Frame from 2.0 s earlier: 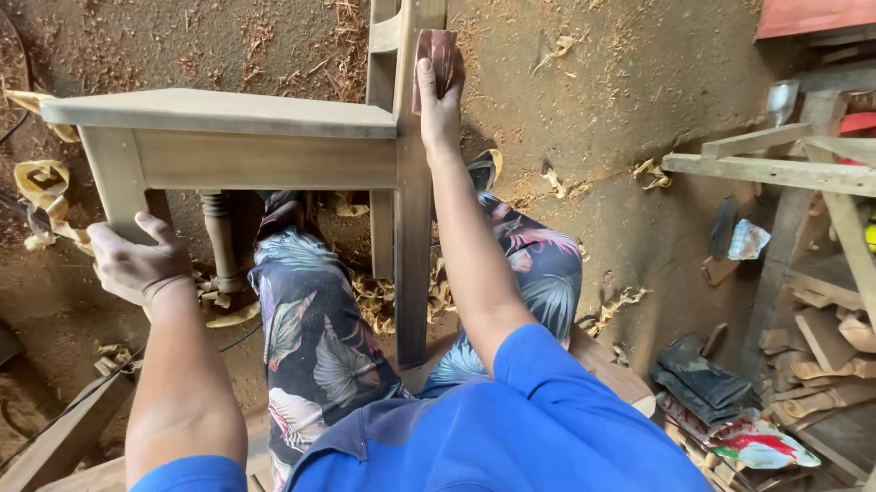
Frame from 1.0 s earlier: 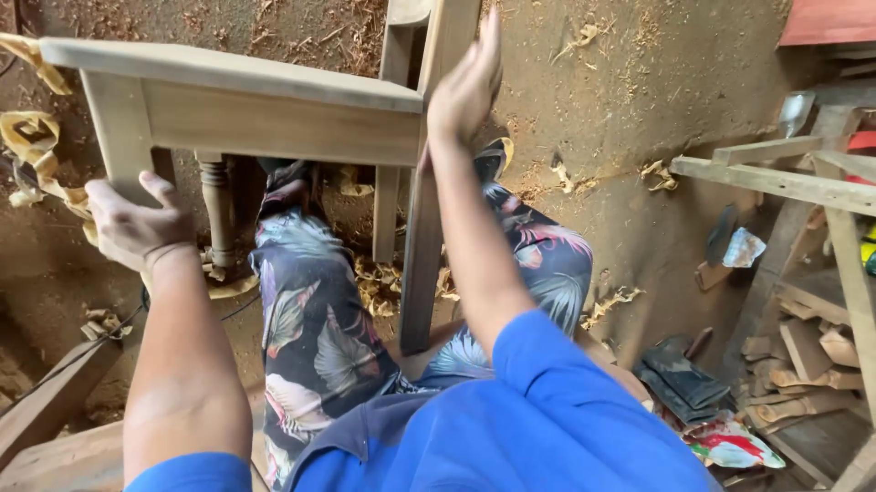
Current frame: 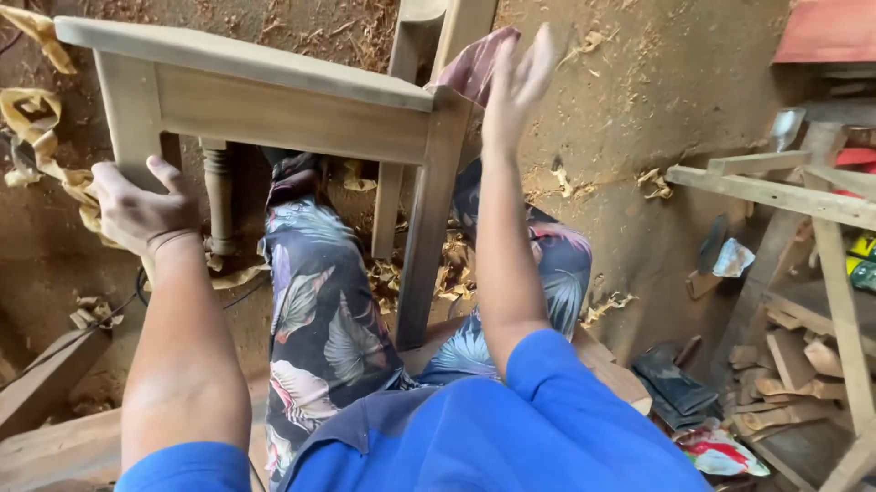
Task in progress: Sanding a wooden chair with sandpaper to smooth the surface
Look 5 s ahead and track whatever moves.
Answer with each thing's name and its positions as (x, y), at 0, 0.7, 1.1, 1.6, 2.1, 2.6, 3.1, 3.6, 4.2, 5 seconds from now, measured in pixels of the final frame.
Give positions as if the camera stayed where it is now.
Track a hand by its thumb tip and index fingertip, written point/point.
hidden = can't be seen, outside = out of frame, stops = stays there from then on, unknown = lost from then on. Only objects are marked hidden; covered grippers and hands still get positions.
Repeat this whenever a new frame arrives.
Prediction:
wooden chair: (312, 120) (335, 99) (335, 99) (335, 99) (327, 111) (328, 95) (325, 113) stops
reddish sandpaper: (474, 66) (472, 105) (457, 134) (469, 132) (442, 99) (448, 72) (453, 62) (475, 126) outside (434, 178)
left hand: (142, 160)/(118, 171) (281, 145)/(267, 129) (439, 128)/(440, 132) (338, 70)/(299, 48) (222, 32)/(136, 26) outside (229, 28)/(145, 17) (227, 31)/(142, 19) (221, 30)/(143, 17) (216, 29)/(138, 19)
right hand: (505, 30)/(541, 13) (462, 114)/(481, 118) (446, 168)/(442, 166) (459, 108)/(472, 109) (438, 63)/(446, 85) (436, 46)/(446, 58) (440, 29)/(454, 58) (480, 106)/(492, 123) outside (436, 146)/(436, 157)

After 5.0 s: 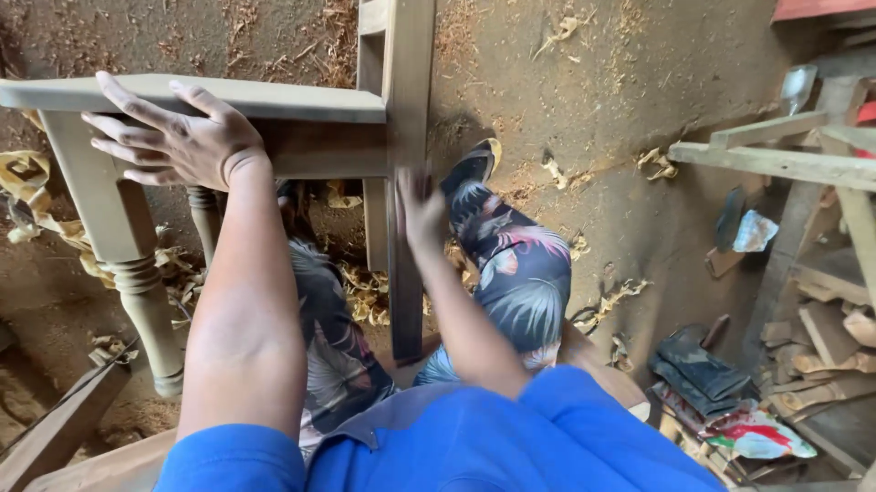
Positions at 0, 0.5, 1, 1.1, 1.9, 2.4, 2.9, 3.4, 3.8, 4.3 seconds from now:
wooden chair: (287, 148) (288, 144) (274, 143) (280, 149) (261, 138) (264, 146) stops
reddish sandpaper: (405, 198) (413, 129) (417, 115) (416, 188) (405, 260) (411, 143) (408, 137) (406, 251) (397, 177) (400, 156)
left hand: (173, 83)/(97, 87) (173, 82)/(99, 88) (149, 136)/(76, 116) (119, 205)/(24, 209) (100, 240)/(90, 245) (104, 240)/(92, 245) (106, 241)/(109, 257) (106, 240)/(109, 257) (103, 239)/(108, 255) (103, 241)/(90, 248)
right hand: (402, 167)/(406, 177) (406, 115)/(411, 119) (410, 106)/(407, 132) (411, 173)/(409, 195) (411, 232)/(404, 245) (416, 127)/(406, 148) (415, 118)/(401, 148) (415, 224)/(414, 223) (395, 159)/(414, 161) (394, 144)/(406, 152)

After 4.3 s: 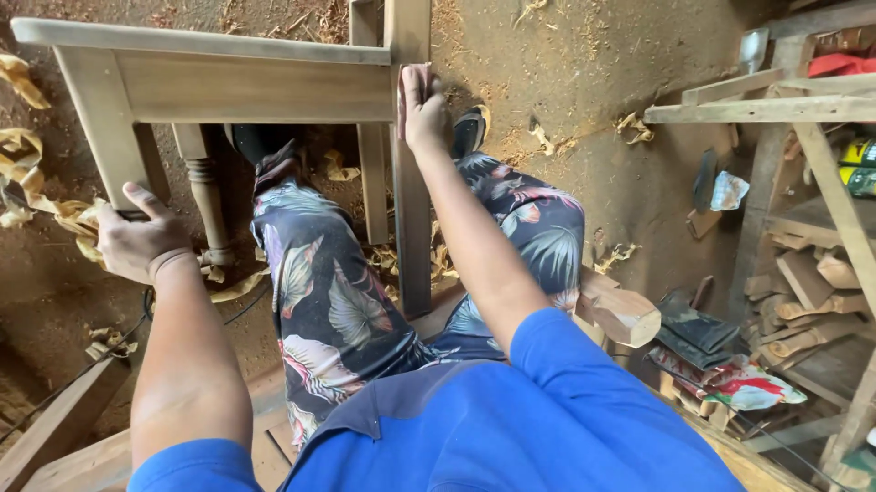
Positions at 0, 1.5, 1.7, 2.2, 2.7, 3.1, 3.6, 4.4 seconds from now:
wooden chair: (281, 90) (283, 86) (286, 95) (293, 98) (298, 92) (337, 64) (338, 57) (422, 143)
reddish sandpaper: (412, 93) (415, 62) (413, 110) (428, 65) (428, 191) (450, 125) (404, 156) hidden
left hand: (125, 185)/(109, 200) (129, 188)/(125, 207) (135, 190)/(132, 211) (136, 193)/(135, 220) (114, 207)/(146, 222) (127, 186)/(152, 197) (74, 141)/(81, 147) (107, 154)/(109, 149)
right hand: (409, 75)/(415, 93) (415, 52)/(418, 65) (411, 93)/(417, 93) (427, 50)/(427, 68) (435, 175)/(430, 185) (447, 105)/(455, 137) (396, 143)/(411, 145) unknown

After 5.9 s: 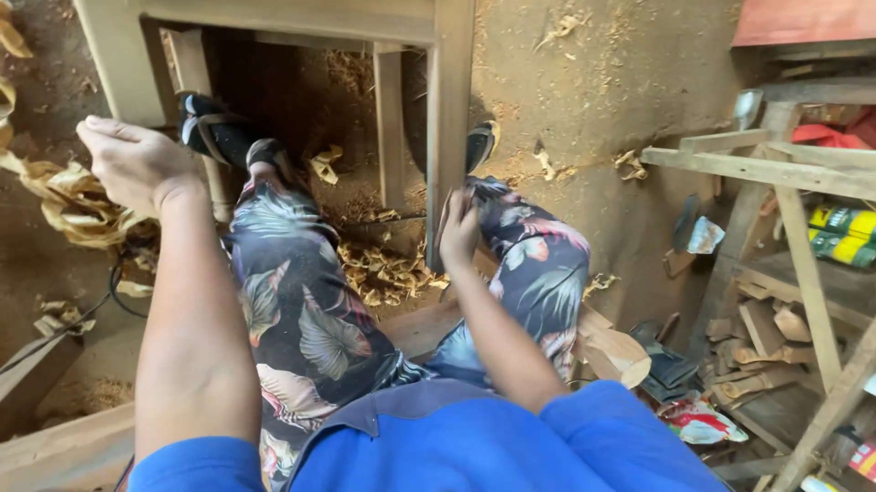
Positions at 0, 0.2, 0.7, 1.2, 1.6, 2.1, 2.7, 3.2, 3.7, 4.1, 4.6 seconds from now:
wooden chair: (315, 14) (315, 9) (313, 7) outside (312, 7) (309, 2) outside outside (401, 31) (390, 25) (382, 21)
reddish sandpaper: (448, 219) (465, 43) (459, 218) (461, 107) (461, 93) (446, 247) (468, 129) (413, 48) (441, 155) (421, 75) (406, 24)
left hand: (91, 127)/(111, 130) (96, 127)/(116, 132) (93, 122)/(110, 125) (99, 121)/(112, 124) (97, 121)/(112, 124) (91, 111)/(103, 114) (103, 106)/(118, 105) (44, 132)/(84, 139) (55, 121)/(72, 126) (43, 131)/(71, 137) (46, 137)/(68, 143)
right hand: (458, 190)/(455, 192) (477, 41)/(463, 56) (475, 194)/(466, 198) (475, 89)/(467, 99) (472, 82)/(467, 86) (452, 233)/(463, 225) (481, 105)/(468, 114) (407, 33)/(413, 47) (440, 137)/(446, 140) (424, 64)/(421, 69) (415, 16)/(410, 28)

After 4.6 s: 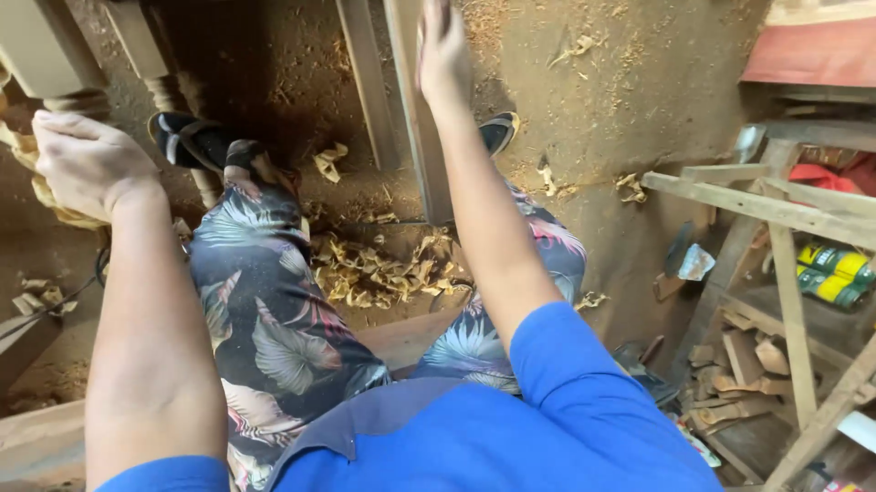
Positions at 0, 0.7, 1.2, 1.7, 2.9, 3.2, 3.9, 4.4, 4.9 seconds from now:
wooden chair: (401, 27) (413, 52) (409, 42) outside outside outside (418, 65) (401, 24) (408, 37)
reddish sandpaper: (426, 34) (431, 84) (432, 184) (436, 155) (452, 143) (431, 29) (454, 165) (433, 192) (367, 151)
left hand: (43, 116)/(65, 123) (54, 115)/(69, 117) (44, 124)/(60, 125) (48, 116)/(69, 120) (45, 111)/(67, 126) (58, 107)/(81, 121) (56, 112)/(79, 117) (49, 127)/(78, 134) (302, 136)/(262, 100)
right hand: (436, 28)/(429, 37) (441, 76)/(440, 73) (434, 168)/(450, 152) (438, 134)/(445, 118) (456, 132)/(466, 118) (441, 7)/outside (466, 148)/(460, 146) (431, 183)/(450, 148) (400, 112)/(399, 87)

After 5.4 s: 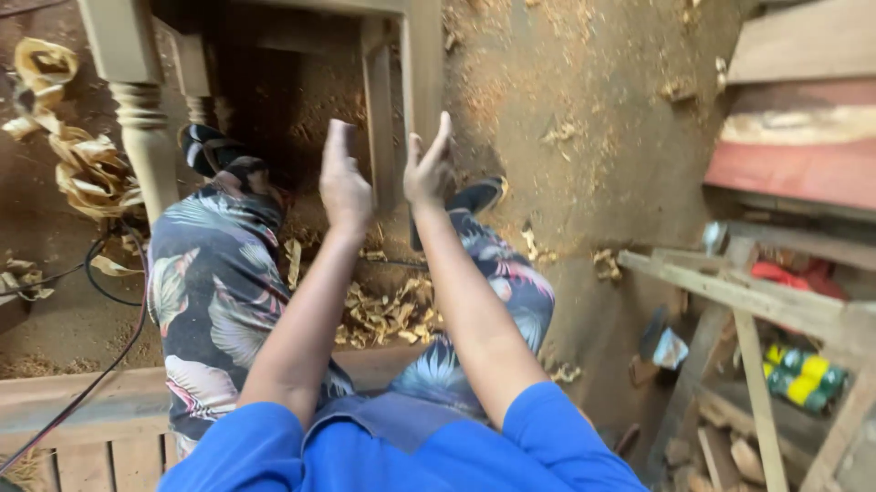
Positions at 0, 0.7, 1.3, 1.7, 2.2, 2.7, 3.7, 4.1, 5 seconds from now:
wooden chair: (328, 5) outside outside outside outside outside outside stops
reddish sandpaper: (346, 139) (409, 118) (415, 67) (416, 43) (412, 49) (414, 101) (410, 105) (419, 113) (406, 76)
left hand: (350, 158)/(341, 119) (430, 138)/(420, 97) (425, 94)/(406, 58) (425, 82)/(416, 45) (414, 73)/(405, 40) (407, 110)/(412, 66) (405, 131)/(411, 82) (417, 143)/(423, 89) (416, 93)/(403, 58)
right hand: (419, 130)/(446, 108) (442, 157)/(450, 141) (439, 160)/(450, 145) (437, 158)/(450, 144) (436, 158)/(450, 145) (436, 153)/(449, 139) (429, 155)/(442, 142) stops

